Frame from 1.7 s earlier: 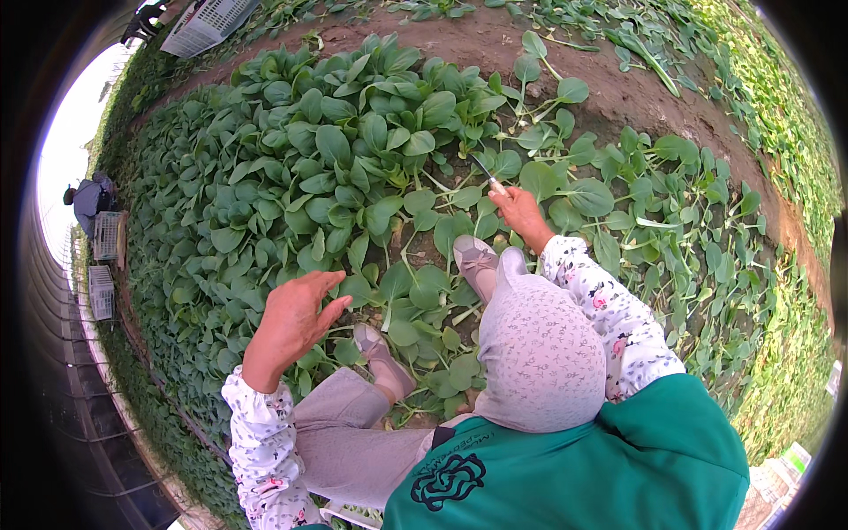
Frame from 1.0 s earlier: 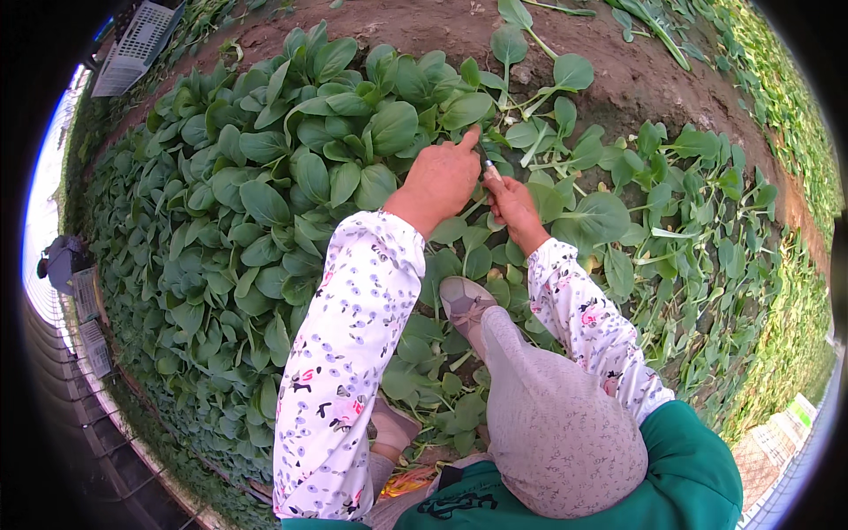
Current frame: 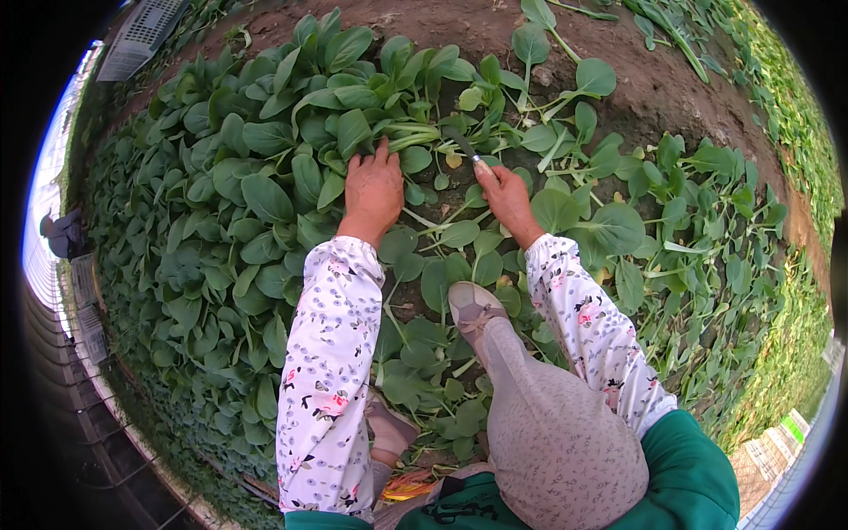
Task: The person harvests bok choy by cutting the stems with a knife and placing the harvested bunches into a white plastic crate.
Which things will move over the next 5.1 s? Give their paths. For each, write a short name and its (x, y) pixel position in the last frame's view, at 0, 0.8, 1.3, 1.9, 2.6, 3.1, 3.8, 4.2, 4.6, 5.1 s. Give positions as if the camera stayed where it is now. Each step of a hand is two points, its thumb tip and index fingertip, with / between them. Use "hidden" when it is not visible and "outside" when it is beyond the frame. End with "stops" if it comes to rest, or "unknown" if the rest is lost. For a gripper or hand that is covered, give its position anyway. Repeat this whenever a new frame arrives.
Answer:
curved knife with wooden handle: (474, 158) (489, 161) (471, 157) (457, 144) (483, 161) (474, 151) (420, 127) (416, 136) (449, 143) (493, 163)
bunch of bok choy: (384, 134) (406, 140) (408, 222) (362, 154) (381, 197) (412, 206) (321, 174) (320, 176) (350, 230) (387, 298)
left hand: (396, 182)/(391, 155) (414, 206)/(412, 174) (449, 230)/(458, 205) (384, 161)/(389, 152) (402, 208)/(421, 167) (435, 218)/(459, 177) (347, 174)/(352, 159) (347, 175)/(352, 161) (375, 231)/(385, 196) (415, 289)/(423, 259)
right hand: (478, 171)/(482, 177) (497, 180)/(492, 194) (472, 190)/(473, 199) (456, 162)/(463, 172) (489, 175)/(480, 196) (475, 184)/(477, 193) (431, 140)/(440, 153) (422, 154)/(431, 178) (463, 159)/(445, 178) (478, 201)/(479, 207)

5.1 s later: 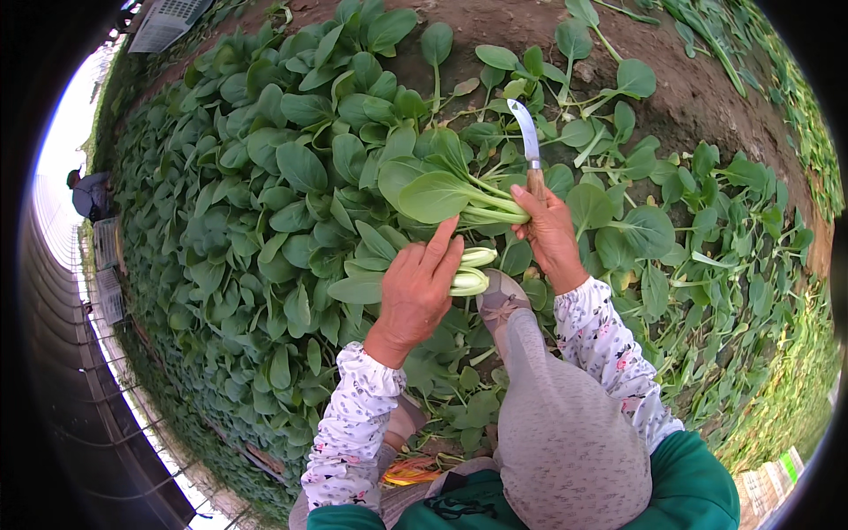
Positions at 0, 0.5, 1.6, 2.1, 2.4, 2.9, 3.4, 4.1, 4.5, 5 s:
curved knife with wooden handle: (531, 152) hidden (456, 191) (494, 159) (463, 214) (450, 203) (438, 211) (450, 199) (427, 270) (402, 242)
bunch of bok choy: (417, 272) (432, 191) (355, 213) (399, 298) (427, 300) (352, 266) (356, 278) (390, 320) (397, 327) (352, 299)
left hand: (444, 269)/(455, 240) (455, 197)/(462, 176) (375, 213)/(379, 183) (423, 298)/(430, 257) (441, 317)/(449, 262) (375, 266)/(375, 246) (377, 279)/(376, 249) (408, 342)/(408, 296) (410, 351)/(401, 307) (371, 302)/(365, 274)
right hand: (514, 189)/(514, 195) (488, 172)/(483, 183) (458, 197)/(473, 209) (475, 203)/(482, 207) (471, 251)/(475, 261) (460, 224)/(469, 233) (446, 225)/(460, 230) (457, 243)/(449, 230) (453, 303)/(438, 279) (418, 255)/(437, 256)

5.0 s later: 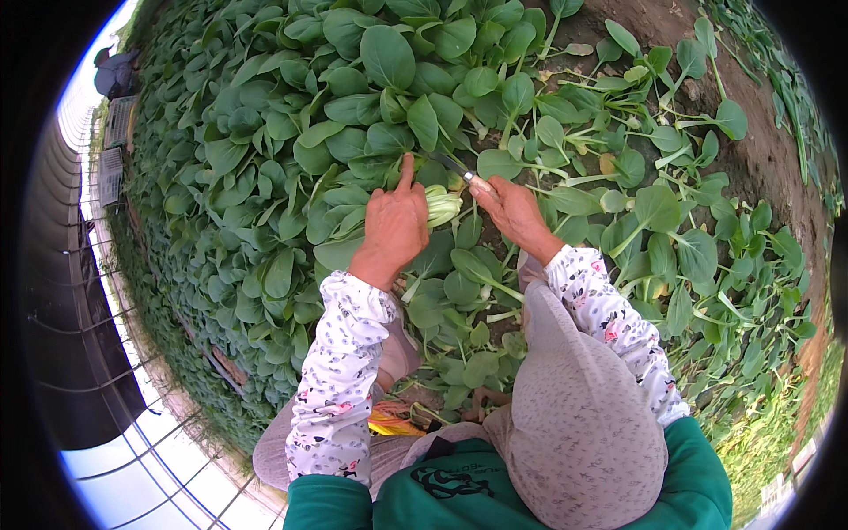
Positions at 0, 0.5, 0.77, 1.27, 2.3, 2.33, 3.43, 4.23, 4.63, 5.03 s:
curved knife with wooden handle: (464, 172) (453, 176) (473, 186) (543, 149) (469, 126) (468, 124) (359, 149) (158, 474) (173, 505) (241, 528)
bunch of bok choy: (391, 216) (379, 227) (400, 251) (353, 263) (356, 176) (358, 177) (344, 350) (306, 489) (280, 508) outside
left hand: (412, 225)/(414, 192) (393, 232)/(390, 208) (409, 280)/(401, 228) (363, 267)/(356, 231) (374, 172)/(379, 153) (376, 173)/(381, 154) (335, 406)/(334, 318) (299, 517)/(272, 484) (275, 515)/(257, 489) outside
right hand: (478, 191)/(494, 199) (462, 198)/(480, 199) (487, 215)/(487, 214) (542, 207)/(532, 195) (478, 148)/(491, 160) (474, 143)/(487, 153) (395, 255)/(386, 193) (230, 507)/(216, 469) (224, 508)/(217, 497) outside/(261, 516)

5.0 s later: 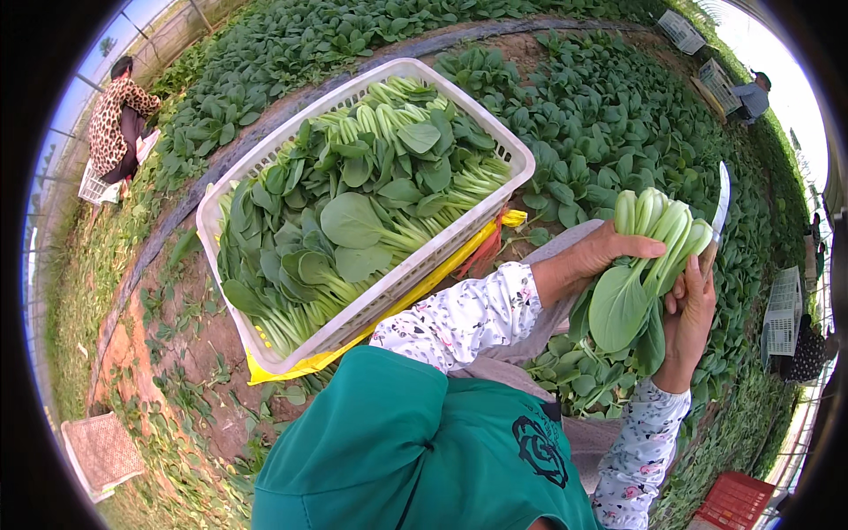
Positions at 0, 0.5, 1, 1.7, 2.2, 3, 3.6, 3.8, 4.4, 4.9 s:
curved knife with wooden handle: (717, 225) (733, 228) (732, 249) (739, 273) (765, 347) (628, 405) (623, 371) (625, 373) (635, 387) (629, 381)
bunch of bok choy: (649, 258) (269, 193) (283, 201) (284, 204) (284, 204) hidden hidden hidden hidden hidden
bunch of bok choy: hidden hidden hidden hidden hidden hidden (635, 339) (634, 338) (628, 371) (639, 349)
left hand: (658, 244)/(673, 239) (277, 152)/(278, 152) (269, 160)/(264, 151) (352, 214)/(347, 181) (388, 159)/(415, 137) (666, 316)/(677, 314) (616, 347)/(627, 345) (615, 345)/(626, 344) (620, 381)/(627, 377) (631, 355)/(636, 358)
right hand: (694, 257)/(688, 247) (720, 254)/(717, 238) (723, 269)/(721, 256) (722, 292)/(721, 279) (747, 367)/(748, 359) (625, 412)/(612, 413) (616, 380)/(613, 380) (619, 380)/(617, 381) (625, 388)/(620, 389) (623, 387)/(614, 392)

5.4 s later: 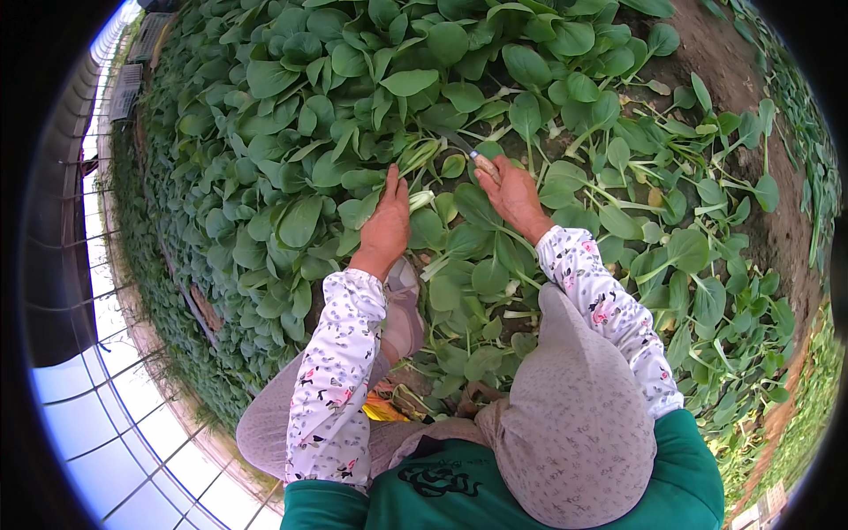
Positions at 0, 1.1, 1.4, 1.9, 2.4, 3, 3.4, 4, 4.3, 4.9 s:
curved knife with wooden handle: (470, 152) (468, 153) (462, 156) (449, 160) (463, 150) (436, 134) (435, 132) (459, 153) (452, 164) (431, 172)
bunch of bok choy: (387, 207) (411, 216) (383, 179) (367, 193) (413, 221) (352, 169) (347, 169) (389, 227) (396, 235) (408, 240)
left hand: (395, 217)/(400, 181) (438, 224)/(441, 199) (408, 185)/(411, 170) (388, 195)/(392, 182) (425, 220)/(433, 187) (366, 174)/(373, 156) (365, 169)/(368, 153) (397, 241)/(400, 205) (410, 251)/(404, 213) (426, 251)/(430, 202)
right hand: (479, 179)/(490, 175) (468, 189)/(477, 190) (469, 182)/(487, 184) (459, 173)/(475, 168) (459, 184)/(467, 188) (444, 153)/(459, 153) (442, 146)/(456, 147) (459, 167)/(462, 181) (457, 180)/(454, 188) (444, 205)/(447, 207)

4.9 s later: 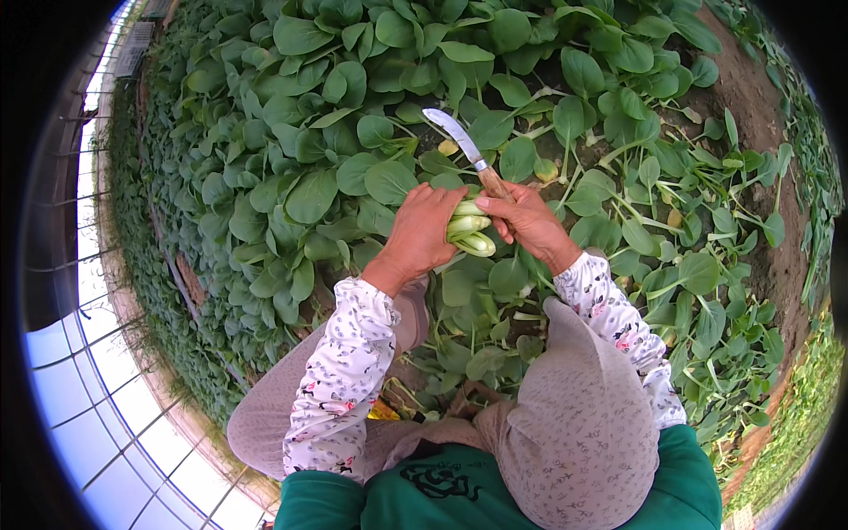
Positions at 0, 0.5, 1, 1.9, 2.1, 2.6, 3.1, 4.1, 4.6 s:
curved knife with wooden handle: (474, 158) (449, 144) (518, 137) (641, 182) (636, 164) (644, 155) (623, 133) (655, 136) (615, 114)
bunch of bok choy: (437, 225) (372, 181) (441, 231) (496, 189) (505, 186) (610, 119) (531, 101) (597, 158) (551, 70)
left hand: (453, 240)/(467, 189) (390, 187)/(389, 174) (456, 254)/(472, 202) (504, 203)/(521, 182) (504, 197)/(506, 165) (601, 124)/(619, 120) (537, 113)/(556, 103) (601, 178)/(633, 152) (556, 74)/(570, 71)
right hand: (485, 194)/(483, 198) (461, 162)/(475, 163) (521, 168)/(520, 175) (629, 200)/(623, 208) (628, 182)/(629, 192) (639, 175)/(632, 186) (626, 148)/(619, 169) (642, 161)/(632, 164) (614, 127)/(601, 147)

